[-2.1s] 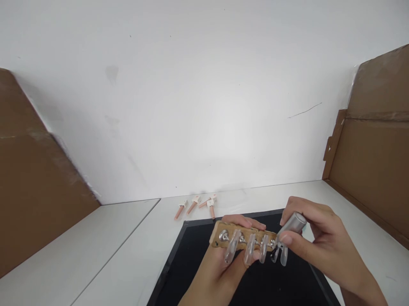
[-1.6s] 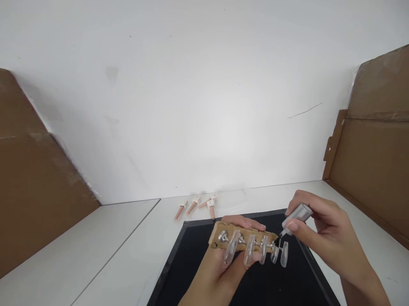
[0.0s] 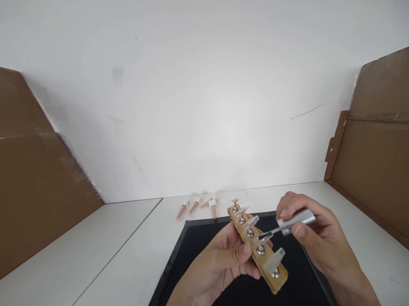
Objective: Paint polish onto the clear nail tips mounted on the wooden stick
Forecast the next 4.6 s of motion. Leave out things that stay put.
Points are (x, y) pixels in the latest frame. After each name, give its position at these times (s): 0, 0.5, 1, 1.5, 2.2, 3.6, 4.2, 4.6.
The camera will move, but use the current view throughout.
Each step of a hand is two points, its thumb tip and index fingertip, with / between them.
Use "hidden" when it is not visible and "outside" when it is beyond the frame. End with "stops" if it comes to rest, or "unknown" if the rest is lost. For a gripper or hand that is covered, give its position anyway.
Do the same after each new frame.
wooden stand with clear nail tips: (254, 243) (254, 239) (253, 242) (251, 241) (248, 243) (247, 246) stops
left hand: (258, 244)/(259, 234) (258, 242)/(257, 231) (257, 242)/(255, 231) (255, 243)/(255, 230) (250, 245)/(252, 227) (249, 253)/(250, 225) (250, 253)/(251, 230) (251, 252)/(252, 229)
right hand: (291, 224)/(282, 223) (288, 227)/(280, 230) (286, 223)/(280, 228) (284, 227)/(281, 228) (286, 226)/(283, 226) (293, 225)/(287, 227) (299, 224)/(291, 228) (294, 229)/(285, 233)

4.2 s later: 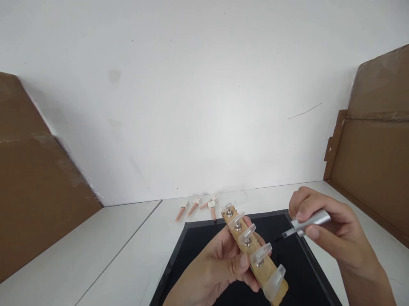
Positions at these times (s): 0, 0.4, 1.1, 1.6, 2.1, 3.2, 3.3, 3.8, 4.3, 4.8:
wooden stand with clear nail tips: (252, 249) (253, 250) (251, 245) (251, 246) (252, 246) (246, 230) (246, 230) (247, 230) (250, 232) (246, 238)
silver nail polish brush cap: (307, 222) (303, 227) (306, 227) (306, 227) (309, 224) (304, 214) (304, 213) (302, 220) (300, 222) (305, 216)
left hand: (256, 256)/(255, 232) (257, 254)/(257, 231) (256, 251)/(256, 230) (255, 251)/(256, 229) (258, 252)/(256, 228) (258, 234)/(245, 218) (258, 234)/(245, 217) (260, 235)/(248, 219) (264, 238)/(250, 221) (261, 242)/(247, 229)
right hand: (306, 225)/(297, 229) (301, 230)/(292, 234) (304, 235)/(294, 233) (304, 234)/(294, 233) (307, 229)/(299, 228) (298, 218)/(294, 213) (299, 218)/(294, 214) (292, 218)/(293, 223) (281, 217)/(294, 227) (287, 209)/(299, 220)

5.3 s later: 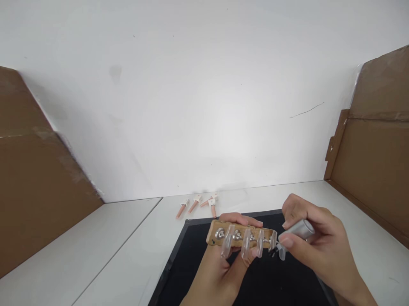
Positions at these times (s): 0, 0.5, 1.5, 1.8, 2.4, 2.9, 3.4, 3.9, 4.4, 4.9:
wooden stand with clear nail tips: (244, 236) (242, 245) (248, 239) (246, 244) (247, 241) (242, 243) (240, 245) (237, 240) stops
silver nail polish brush cap: (296, 232) (297, 223) (288, 220) (291, 214) (288, 223) (295, 221) (295, 214) (293, 229) (295, 230) (294, 233)
left hand: (257, 240)/(246, 227) (253, 248)/(248, 235) (249, 236)/(255, 229) (246, 243)/(252, 235) (248, 238)/(254, 230) (245, 240)/(247, 230) (242, 244)/(243, 236) (248, 241)/(241, 230) (253, 242)/(242, 230) (255, 241)/(244, 229)
right hand: (272, 226)/(294, 239) (278, 216)/(299, 233) (271, 216)/(289, 230) (276, 208)/(290, 222) (270, 219)/(287, 232) (277, 214)/(287, 227) (279, 208)/(288, 222) (275, 226)/(284, 232) (274, 224)/(287, 236) (275, 225)/(286, 238)

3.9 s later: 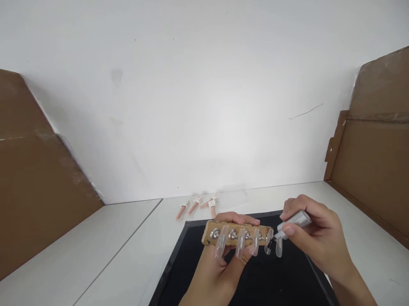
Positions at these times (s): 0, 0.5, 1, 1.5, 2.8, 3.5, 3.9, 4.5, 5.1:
wooden stand with clear nail tips: (240, 235) (241, 234) (242, 235) (239, 239) (246, 241) (246, 241) (251, 235) (257, 231) (272, 245)
silver nail polish brush cap: (293, 224) (295, 225) (294, 227) (297, 219) (299, 225) (300, 220) (299, 222) (307, 220) (308, 226)
left hand: (250, 236)/(244, 226) (255, 237)/(245, 226) (257, 236)/(247, 225) (254, 241)/(242, 230) (260, 253)/(243, 228) (260, 249)/(245, 230) (264, 241)/(252, 228) (269, 239)/(254, 225) (285, 261)/(268, 235)
right hand: (276, 222)/(284, 227) (275, 220)/(287, 230) (276, 220)/(286, 232) (283, 214)/(287, 223) (290, 224)/(289, 227) (292, 215)/(291, 223) (289, 218)/(293, 226) (302, 214)/(298, 223) (303, 218)/(300, 228)

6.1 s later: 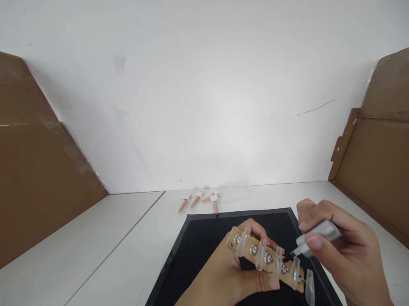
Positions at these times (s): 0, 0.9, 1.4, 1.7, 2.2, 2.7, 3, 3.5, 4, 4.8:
wooden stand with clear nail tips: (268, 258) (272, 257) (267, 267) (271, 258) (265, 262) (266, 258) (265, 259) (258, 256) (260, 260) (259, 261)
silver nail polish brush cap: (316, 238) (309, 244) (311, 230) (304, 243) (308, 230) (302, 243) (300, 236) (307, 244) (301, 233) (306, 229)
left hand: (292, 297)/(266, 249) (297, 295)/(271, 250) (291, 302)/(267, 258) (300, 302)/(272, 257) (287, 302)/(264, 256) (286, 291)/(265, 254) (285, 288)/(265, 253) (285, 296)/(259, 250) (286, 298)/(260, 254) (285, 302)/(259, 255)
right hand: (298, 231)/(306, 241) (286, 239)/(305, 252) (290, 221)/(303, 241) (280, 237)/(304, 253) (286, 220)/(303, 242) (285, 228)/(303, 250) (285, 220)/(296, 241) (283, 231)/(302, 249) (286, 221)/(301, 245) (286, 219)/(301, 244)

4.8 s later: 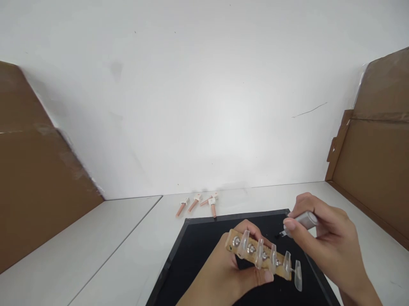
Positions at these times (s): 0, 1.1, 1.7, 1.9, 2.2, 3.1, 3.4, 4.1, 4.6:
wooden stand with clear nail tips: (261, 254) (252, 259) (253, 249) (252, 253) (248, 249) (245, 247) (246, 252) (241, 252) (235, 239)
silver nail polish brush cap: (300, 223) (301, 224) (292, 228) (294, 222) (301, 227) (298, 235) (295, 231) (305, 206) (301, 203)
left hand: (284, 288)/(260, 249) (265, 286)/(249, 247) (273, 268)/(253, 245) (272, 271)/(252, 247) (267, 265)/(249, 242) (258, 269)/(243, 238) (256, 277)/(241, 241) (251, 269)/(239, 239) (238, 235)/(243, 232)
right hand: (284, 215)/(296, 236) (282, 213)/(296, 232) (274, 216)/(299, 242) (280, 209)/(301, 235) (280, 215)/(302, 238) (277, 224)/(292, 242) (273, 218)/(290, 239) (290, 194)/(299, 214) (293, 203)/(297, 207)

